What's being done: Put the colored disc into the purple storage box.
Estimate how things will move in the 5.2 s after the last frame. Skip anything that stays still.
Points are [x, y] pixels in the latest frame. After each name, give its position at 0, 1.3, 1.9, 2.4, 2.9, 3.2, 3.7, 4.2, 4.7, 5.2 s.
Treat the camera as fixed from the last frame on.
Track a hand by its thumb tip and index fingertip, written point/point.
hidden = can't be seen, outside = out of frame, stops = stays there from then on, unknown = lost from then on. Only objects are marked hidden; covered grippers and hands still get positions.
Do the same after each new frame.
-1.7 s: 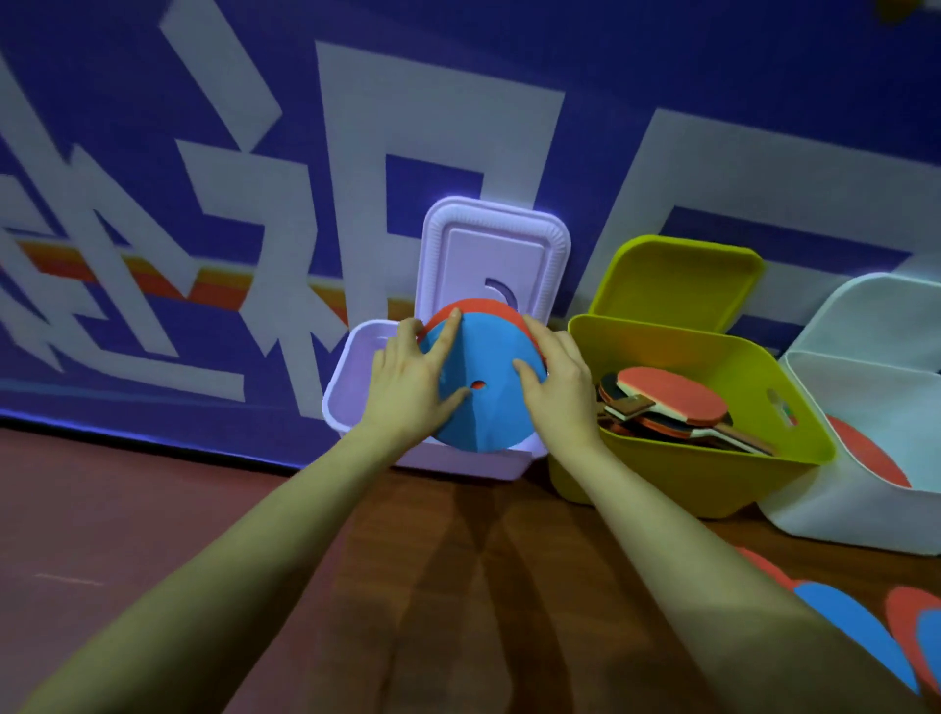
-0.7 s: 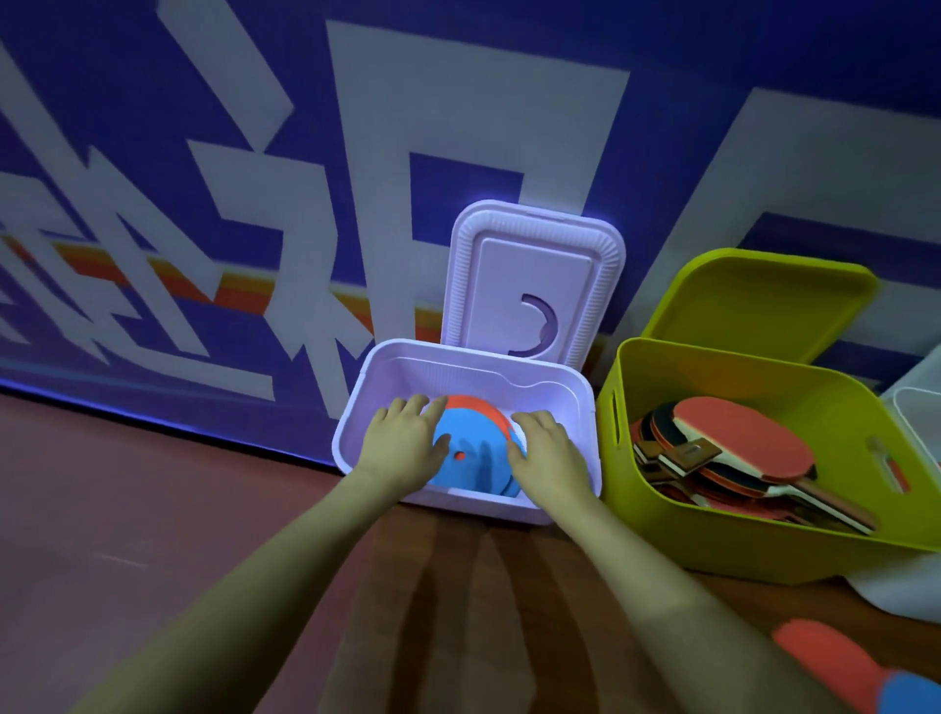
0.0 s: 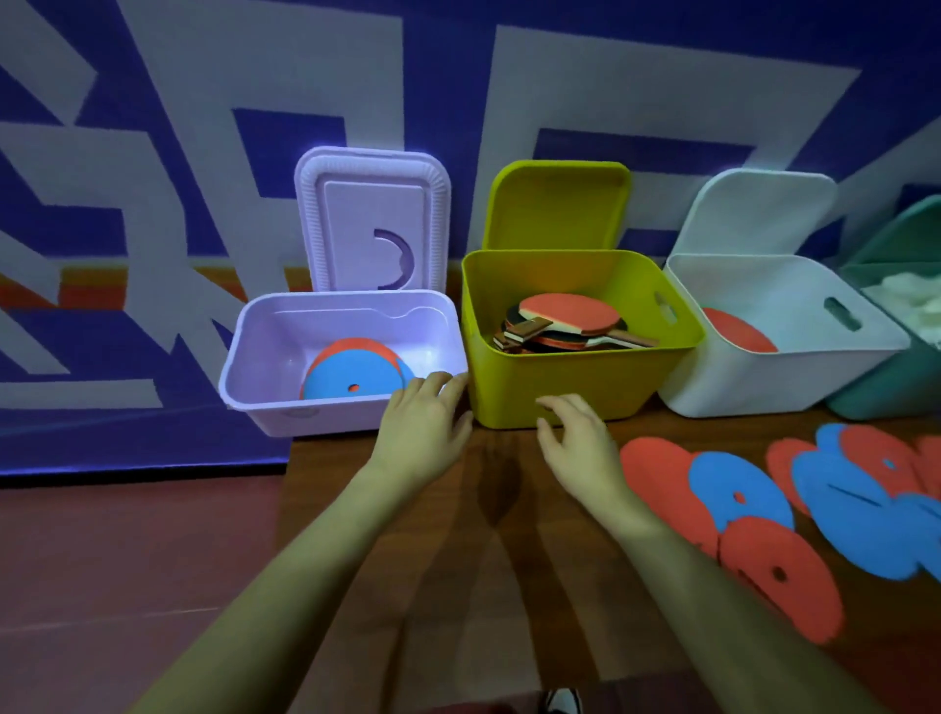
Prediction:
red-topped stack of discs: [779, 574] [800, 542] [768, 493] [774, 496] [802, 458] [730, 471] [671, 493] [688, 478] [687, 485] [688, 493]
left hand: [470, 416]/[460, 390] [750, 540]/[715, 515] [707, 484]/[675, 446] [725, 496]/[703, 441] [754, 461]/[736, 409] [688, 464]/[661, 416] [676, 556]/[621, 473] [691, 533]/[648, 453] [668, 482]/[623, 438] [668, 498]/[641, 439]
right hand: [541, 420]/[536, 400] [741, 508]/[742, 498] [731, 489]/[728, 443] [749, 479]/[741, 444] [781, 439]/[776, 406] [705, 449]/[693, 418] [664, 480]/[669, 435] [678, 470]/[675, 431] [680, 482]/[675, 432] [680, 488]/[672, 441]

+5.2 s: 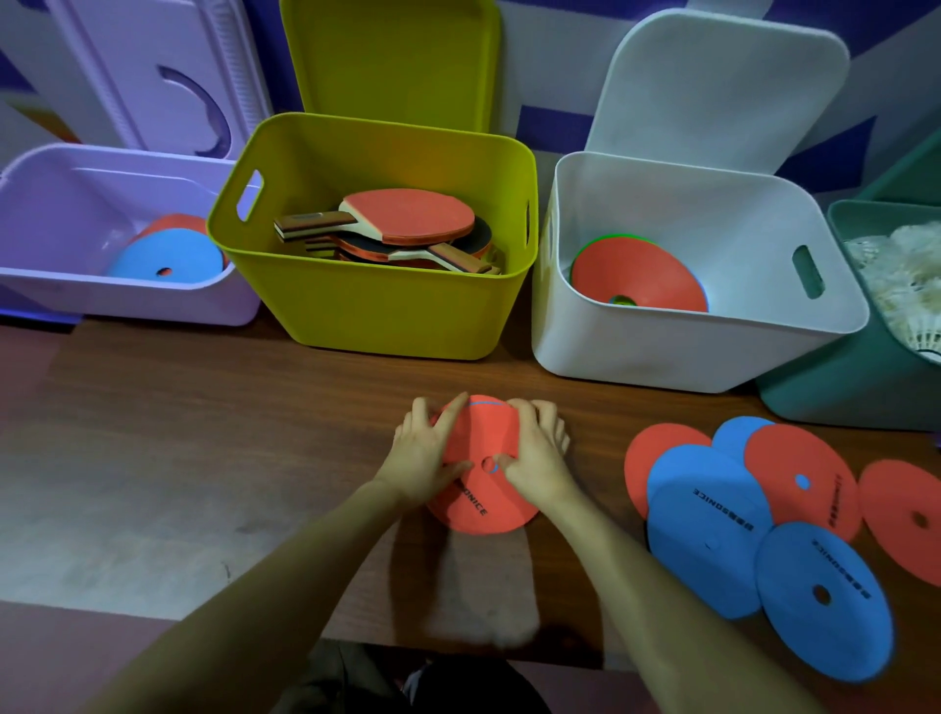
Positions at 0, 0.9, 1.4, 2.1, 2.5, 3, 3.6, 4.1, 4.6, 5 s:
red-topped stack of discs: [485, 464] [294, 389] [13, 190] [149, 246] [162, 260] stops
left hand: [469, 464]/[461, 390] [276, 401]/[237, 317] outside [121, 230]/[122, 193] [84, 187]/[84, 143] [145, 222]/[177, 187] [572, 505]/[584, 438] [643, 519]/[637, 473] [702, 568]/[662, 461] [718, 567]/[660, 478]
right hand: [493, 456]/[508, 400] [322, 377]/[303, 303] [65, 177]/[25, 91] [188, 225]/[183, 200] [162, 197]/[173, 175] [266, 240]/[277, 201] [668, 521]/[676, 484] [687, 577]/[746, 509] [694, 543]/[747, 467] [721, 516]/[748, 448]

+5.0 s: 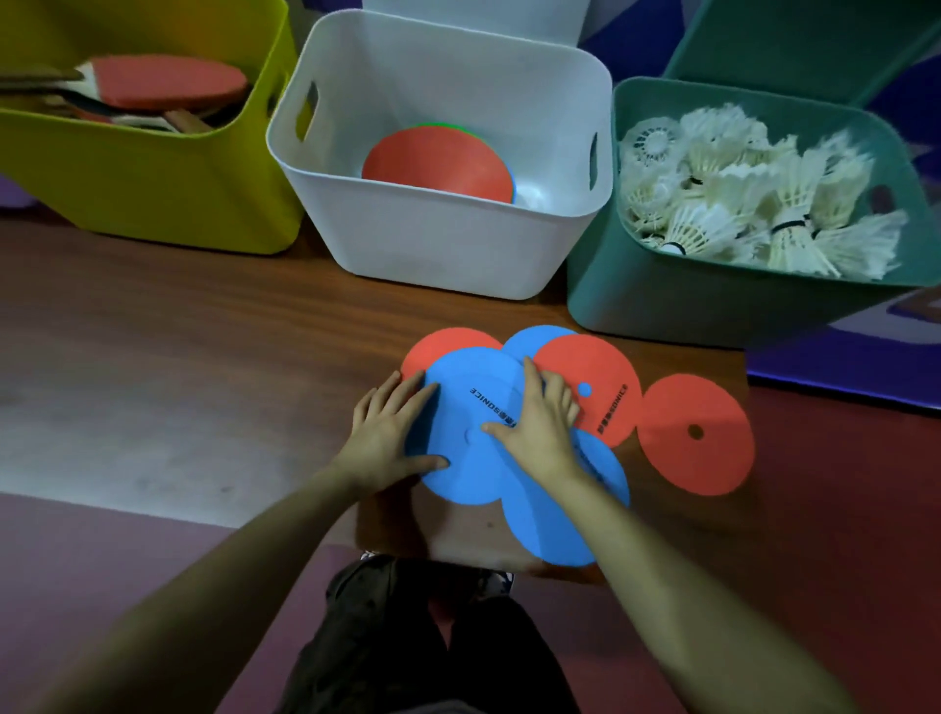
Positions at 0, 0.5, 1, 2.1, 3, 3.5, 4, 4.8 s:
blue-topped stack of discs: [473, 425] [461, 411] [469, 400] [455, 409] [455, 416] [448, 419] [479, 386] [457, 403]
left hand: [449, 459]/[433, 379] [456, 405]/[414, 336] [457, 384]/[426, 338] [426, 414]/[400, 353] [427, 414]/[402, 348] [413, 410]/[384, 354] [433, 361]/[418, 305] [442, 451]/[397, 363]
right hand: [485, 418]/[527, 354] [493, 365]/[480, 333] [541, 375]/[610, 344] [454, 375]/[491, 319] [449, 363]/[480, 306] [449, 386]/[464, 354] [502, 342]/[513, 305] [452, 373]/[473, 314]

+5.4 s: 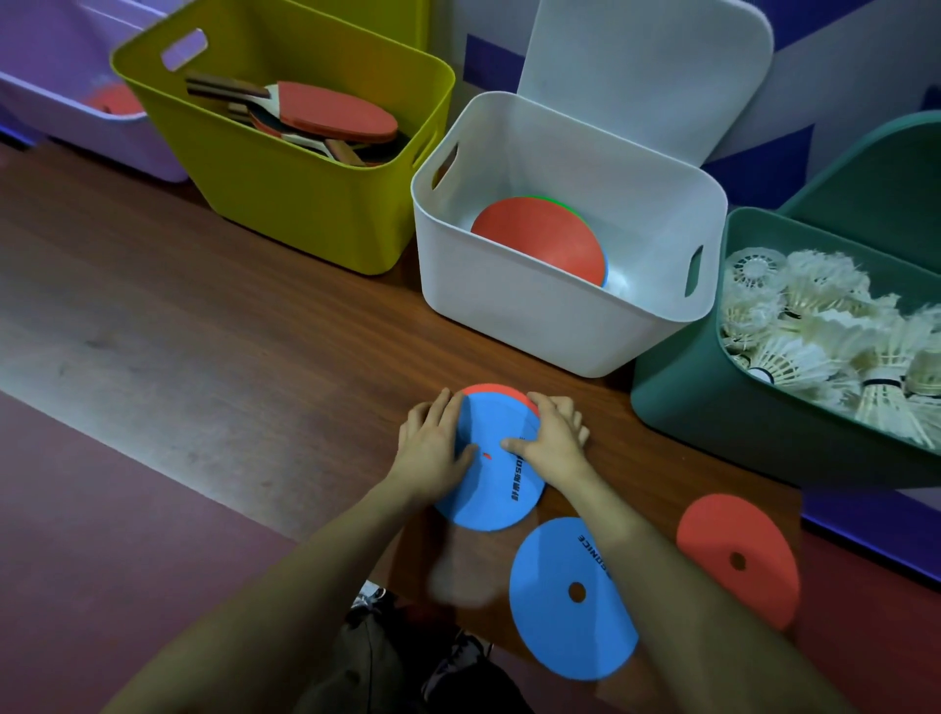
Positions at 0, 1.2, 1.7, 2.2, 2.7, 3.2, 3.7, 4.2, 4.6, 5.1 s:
blue-topped stack of discs: [490, 456] [460, 455] [289, 299] [37, 63] outside [60, 17] [97, 89] stops
left hand: [479, 439]/[458, 385] [454, 434]/[437, 364] [254, 287]/[209, 177] outside outside outside [40, 10]/outside [51, 31]/[96, 15] [231, 234]/[274, 188] [474, 462]/[517, 434]
right hand: [499, 437]/[529, 392] [492, 436]/[505, 373] [312, 277]/[314, 188] [29, 6]/outside outside outside [84, 2]/outside [116, 34]/[144, 5] [309, 319]/[347, 291] [539, 544]/[572, 521]

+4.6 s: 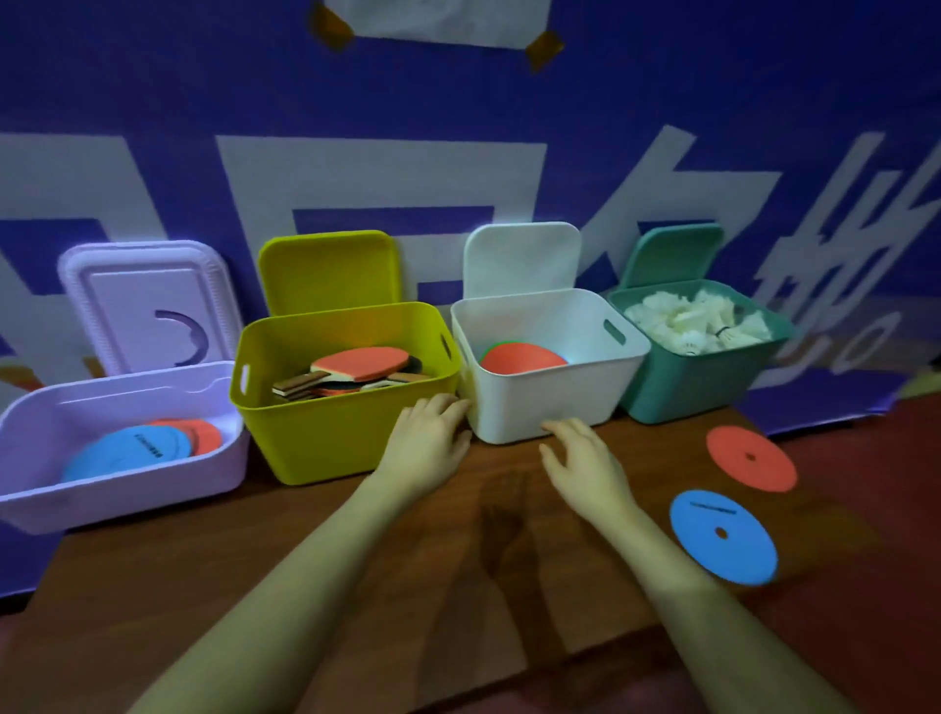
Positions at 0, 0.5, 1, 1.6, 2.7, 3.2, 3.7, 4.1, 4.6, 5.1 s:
blue disc with center hole: [722, 534] [722, 534] [714, 531] [737, 474] [768, 488] [676, 498] [468, 599] [280, 613] [119, 445] [115, 412]
red disc with center hole: [751, 458] [751, 458] [751, 458] [751, 458] [773, 465] [681, 475] [469, 580] [271, 599] [106, 423] [96, 391]
left hand: [467, 430]/[470, 394] [638, 476]/[637, 449] [693, 516]/[677, 479] [724, 470]/[697, 432] [777, 477]/[737, 435] [687, 492]/[643, 451] [476, 603]/[412, 554] [244, 636]/[175, 577] [63, 438]/[7, 384] [44, 392]/[24, 347]
right hand: [544, 442]/[542, 420] [689, 506]/[686, 483] [704, 510]/[703, 485] [752, 447]/[751, 442] [793, 457]/[782, 435] [705, 460]/[687, 435] [508, 553]/[486, 517] [320, 562]/[300, 523] [145, 394]/[129, 363] [121, 369]/[114, 343]

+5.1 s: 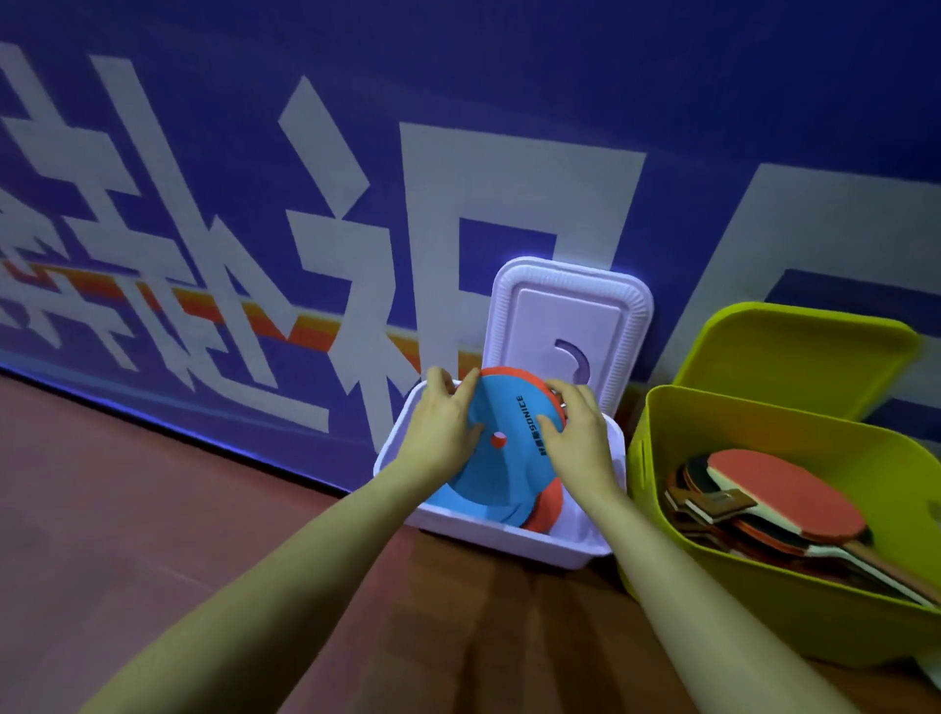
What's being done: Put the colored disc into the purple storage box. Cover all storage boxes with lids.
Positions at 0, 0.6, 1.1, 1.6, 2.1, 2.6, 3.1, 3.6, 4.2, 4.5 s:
blue disc with center hole: [500, 439] [491, 493] [477, 499] [477, 499] [477, 499] [477, 499] [477, 499] [477, 499] [477, 499] hidden
red disc with center hole: [504, 421] [490, 468] [485, 468] [485, 468] [485, 468] [485, 468] hidden hidden hidden hidden
purple storage box lid: [568, 334] [568, 334] [568, 334] [562, 334] [562, 294] [509, 342] [460, 396] [472, 421] [467, 425] [484, 437]
left hand: [480, 419]/[477, 365] [467, 445]/[474, 403] [520, 342]/[521, 286] [540, 328]/[547, 261] [501, 291]/[519, 202] [436, 357]/[414, 242] [391, 405]/[352, 325] [404, 437]/[385, 387] [396, 421]/[399, 391] [422, 479]/[421, 411]
right hand: [543, 415]/[544, 383] [518, 468]/[540, 439] [579, 353]/[607, 311] [578, 341]/[651, 297] [595, 269]/[681, 208] [488, 244]/[534, 183] [425, 311]/[438, 266] [450, 381]/[461, 345] [476, 474]/[531, 436] [495, 504]/[563, 452]

